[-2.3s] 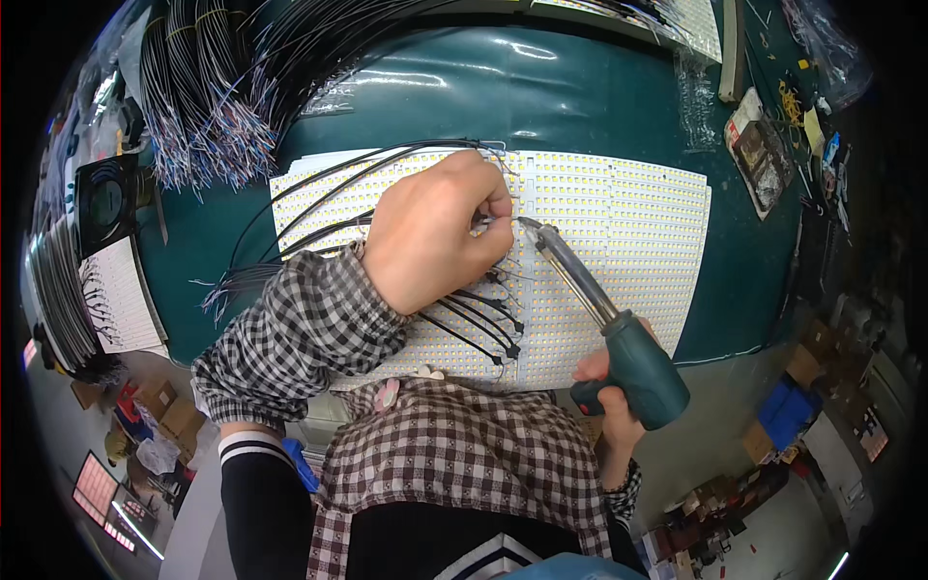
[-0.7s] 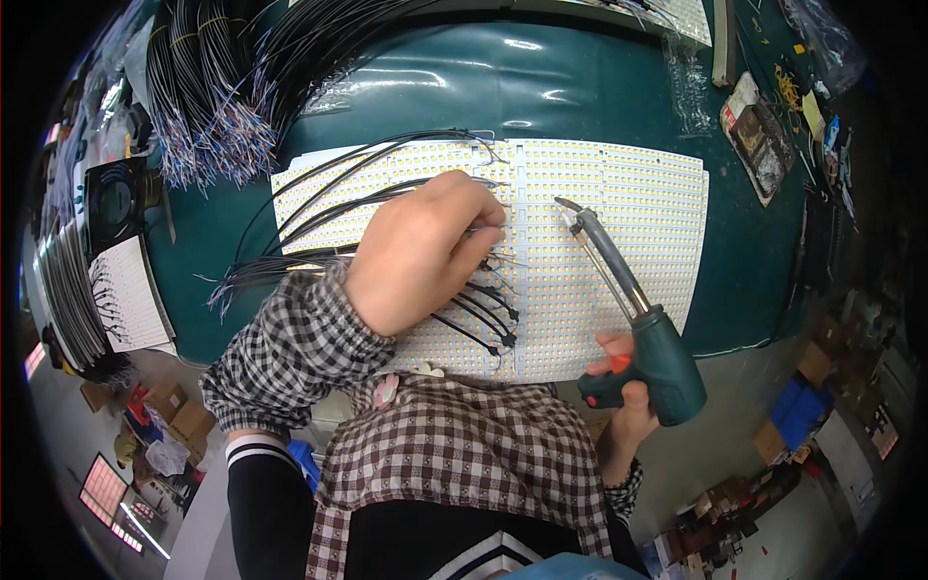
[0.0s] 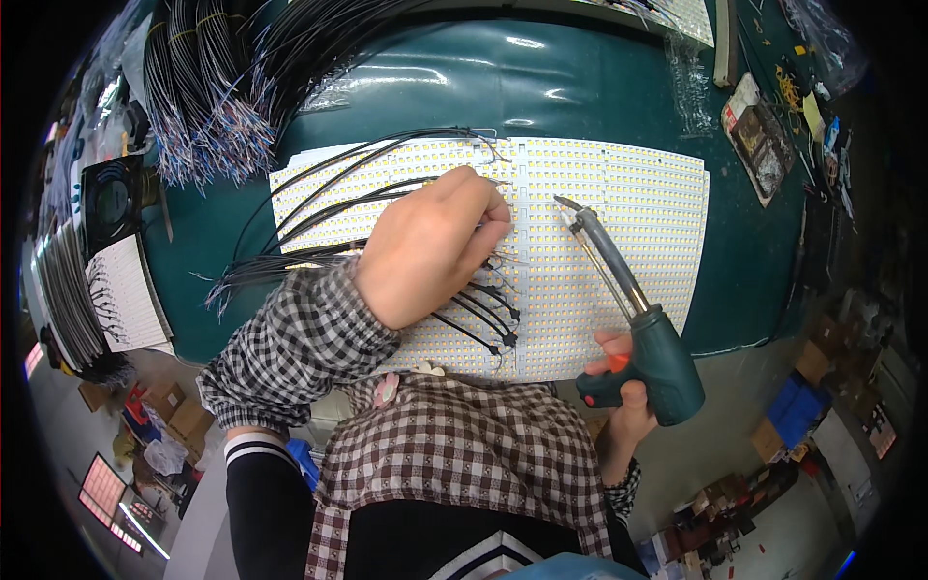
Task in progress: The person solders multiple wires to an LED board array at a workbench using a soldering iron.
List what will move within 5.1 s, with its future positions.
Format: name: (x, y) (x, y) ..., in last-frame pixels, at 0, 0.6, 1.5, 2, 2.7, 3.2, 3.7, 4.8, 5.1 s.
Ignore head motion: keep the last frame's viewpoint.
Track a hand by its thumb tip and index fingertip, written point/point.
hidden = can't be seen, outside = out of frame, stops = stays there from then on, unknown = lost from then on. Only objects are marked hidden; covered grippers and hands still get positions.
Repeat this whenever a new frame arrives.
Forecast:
green soldering gun: (650, 333) (648, 334) (623, 350) (621, 351) (627, 352) (637, 351) (640, 354) stops
black cable with stripped leads: hidden hidden hidden hidden hidden hidden (327, 262) (338, 277) (343, 275)
left hand: (495, 227)/(492, 215) (494, 225)/(489, 215) (492, 230)/(490, 219) (493, 230)/(492, 219) (492, 226)/(491, 217) (466, 267)/(479, 248) (469, 261)/(479, 243) (494, 281)/(496, 264) (494, 277)/(494, 263)
right hand: (633, 388)/(619, 328) (627, 396)/(613, 333) (592, 402)/(613, 328) (582, 401)/(612, 328) (607, 401)/(600, 364) (615, 406)/(601, 366) (620, 409)/(607, 352) (619, 413)/(633, 330) (622, 416)/(611, 357)

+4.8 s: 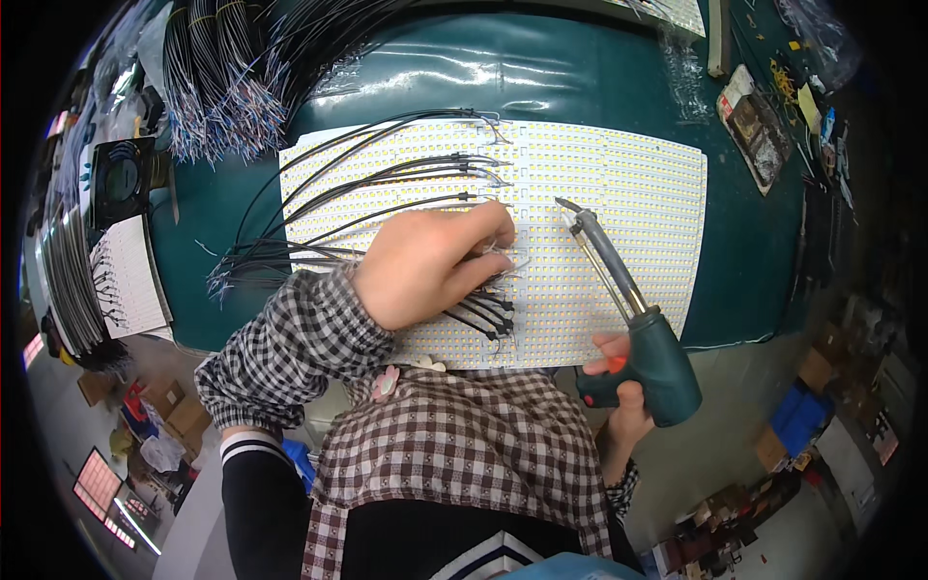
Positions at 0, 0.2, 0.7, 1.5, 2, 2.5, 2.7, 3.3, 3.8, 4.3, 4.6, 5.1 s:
green soldering gun: (648, 335) (648, 338) (643, 343) (631, 350) (618, 351) (615, 350) (619, 354) (633, 353) (646, 339) (644, 328) (637, 329) (639, 342)
white LED board panel: (521, 239) (521, 239) (521, 239) (521, 239) (521, 239) (521, 239) (521, 239) (521, 239) (514, 227) (510, 216) stops
black cable with stripped leads: (339, 249) (345, 246) (349, 232) (352, 228) (353, 228) (353, 228) (353, 229) (355, 207) stops
black cable with stripped leads: hidden hidden hidden hidden hidden hidden hidden hidden (341, 243) (338, 224) (342, 224) (351, 235)
left hand: (494, 259)/(497, 241) (494, 253)/(494, 237) (492, 231)/(488, 222) (490, 234)/(492, 223) (490, 234)/(489, 223) (491, 236)/(487, 226) (490, 235)/(487, 224) (487, 260)/(489, 237) (480, 250)/(488, 224) (483, 221)/(482, 208) (488, 225)/(486, 213) (497, 231)/(496, 221)
right hand: (623, 394)/(636, 314) (627, 396)/(614, 340) (623, 400)/(613, 340) (603, 402)/(612, 332) (583, 403)/(602, 337) (579, 401)/(591, 348) (579, 405)/(583, 366) (603, 405)/(594, 363) (620, 394)/(609, 343) (621, 388)/(615, 326) (614, 385)/(608, 325) (612, 397)/(632, 319)

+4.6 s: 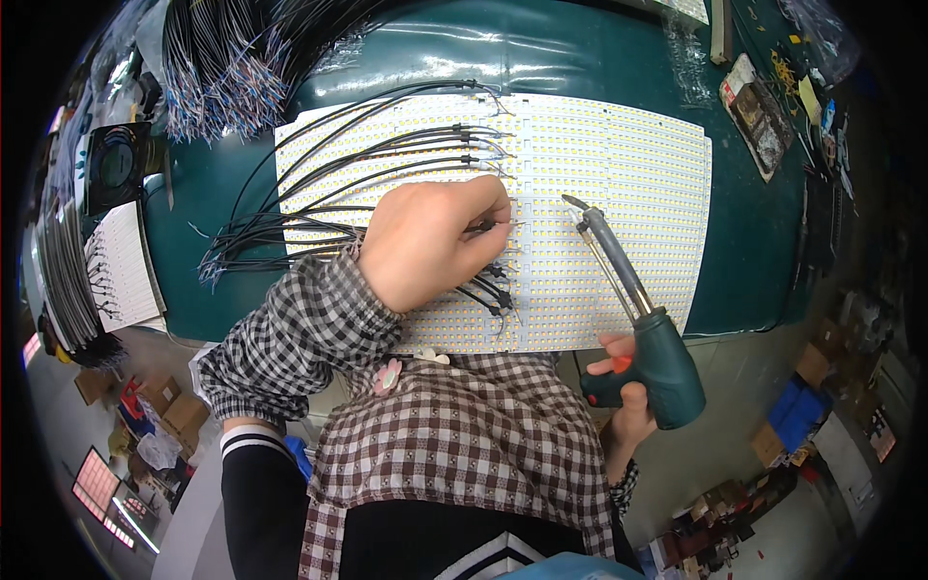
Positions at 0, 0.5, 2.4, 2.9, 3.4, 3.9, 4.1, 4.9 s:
green soldering gun: (652, 336) (654, 350) (627, 366) (621, 368) (628, 361) (640, 342) stops
black cable with stripped leads: (344, 229) (355, 241) (350, 248) (349, 248) (352, 238) (359, 214) stops
left hand: (499, 229)/(497, 216) (509, 235)/(507, 225) (501, 243)/(497, 233) (501, 243)/(497, 233) (503, 236)/(500, 223) (478, 283)/(479, 250) (492, 257)/(493, 233) (497, 232)/(492, 220)
right hand: (631, 396)/(621, 333) (628, 407)/(645, 325) (596, 417)/(603, 359) (588, 417)/(590, 378) (596, 410)/(593, 372) (611, 397)/(606, 350) (622, 399)/(611, 350) (610, 396)/(619, 322)

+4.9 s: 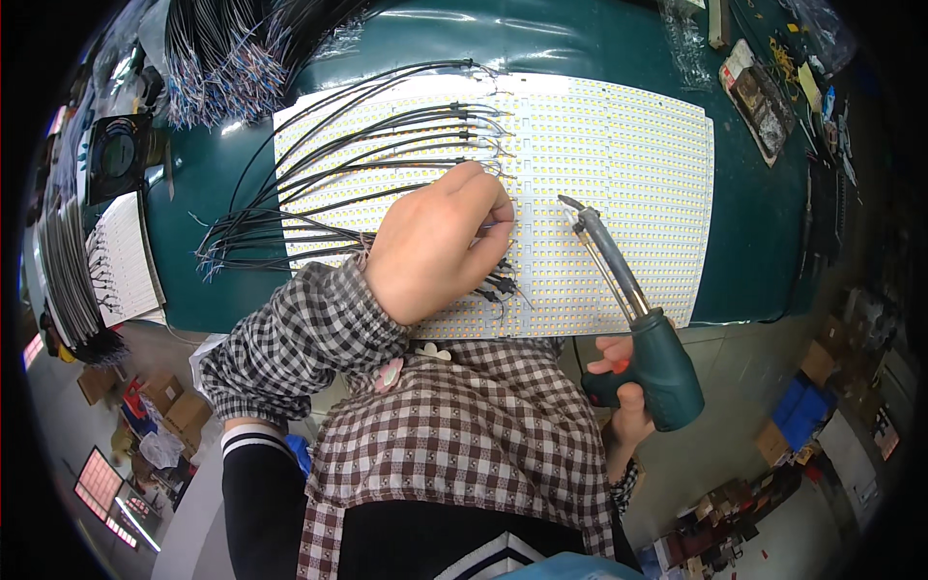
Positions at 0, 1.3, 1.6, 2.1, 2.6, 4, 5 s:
green soldering gun: (651, 339) (618, 358) (618, 353) (628, 357) (642, 348) (615, 368) (613, 364)
right hand: (619, 396)/(628, 320) (583, 410)/(605, 338) (586, 404)/(587, 353) (597, 408)/(594, 358) (619, 404)/(611, 345) (584, 422)/(601, 347) (588, 416)/(585, 360)

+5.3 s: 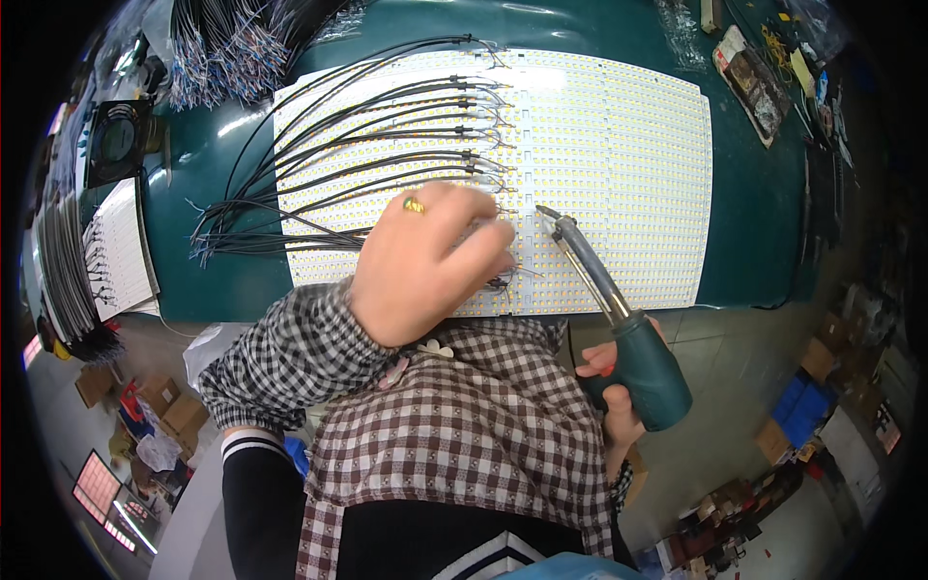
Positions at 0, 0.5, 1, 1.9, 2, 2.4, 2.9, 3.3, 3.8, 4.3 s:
green soldering gun: (635, 342) (637, 342) (642, 346) (626, 358) (621, 354) (614, 356) (610, 358) (618, 362) (632, 359) (637, 363)
left hand: (500, 250)/(502, 230) (483, 233)/(490, 217) (495, 236)/(494, 227) (494, 236)/(491, 225) (491, 232)/(489, 221) (488, 234)/(486, 221) (488, 237)/(486, 226) (489, 239)/(485, 229) (489, 275)/(505, 253) (484, 276)/(492, 260)
right hand: (606, 394)/(619, 318) (610, 397)/(627, 318) (619, 401)/(632, 322) (598, 408)/(619, 327) (593, 406)/(614, 326) (589, 406)/(598, 340) (583, 409)/(602, 334) (591, 412)/(583, 377) (612, 414)/(615, 342) (617, 418)/(630, 338)

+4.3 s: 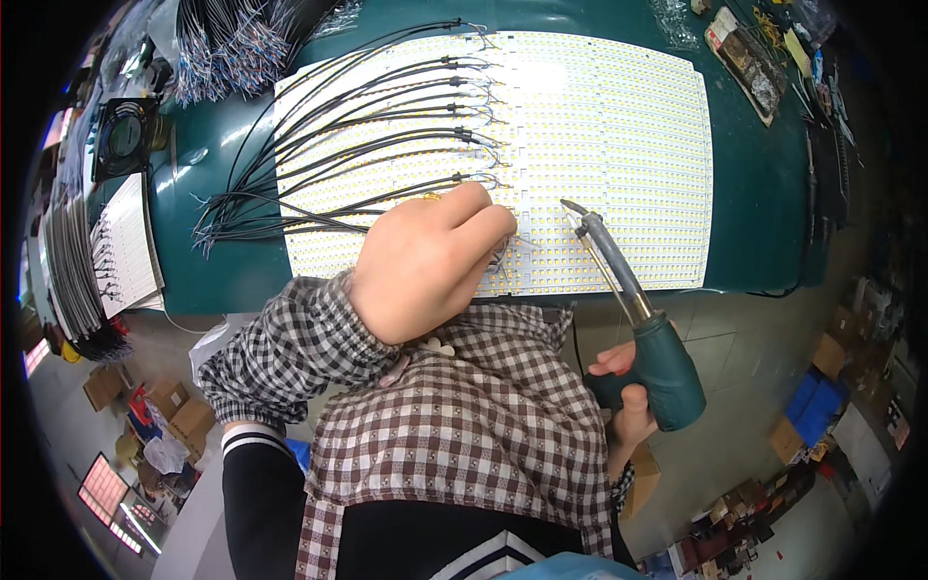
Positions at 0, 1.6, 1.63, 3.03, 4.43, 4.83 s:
green soldering gun: (652, 341) (652, 344) (653, 344) (629, 357) (630, 358) (644, 355)
left hand: (493, 253)/(500, 236) (476, 239)/(480, 229) (479, 237)/(481, 229) (496, 230)/(487, 222) (497, 234)/(490, 222) (488, 288)/(495, 265)
right hand: (631, 397)/(646, 317) (629, 403)/(641, 322) (628, 404)/(640, 322) (601, 410)/(622, 332) (595, 409)/(626, 326) (619, 410)/(620, 341)

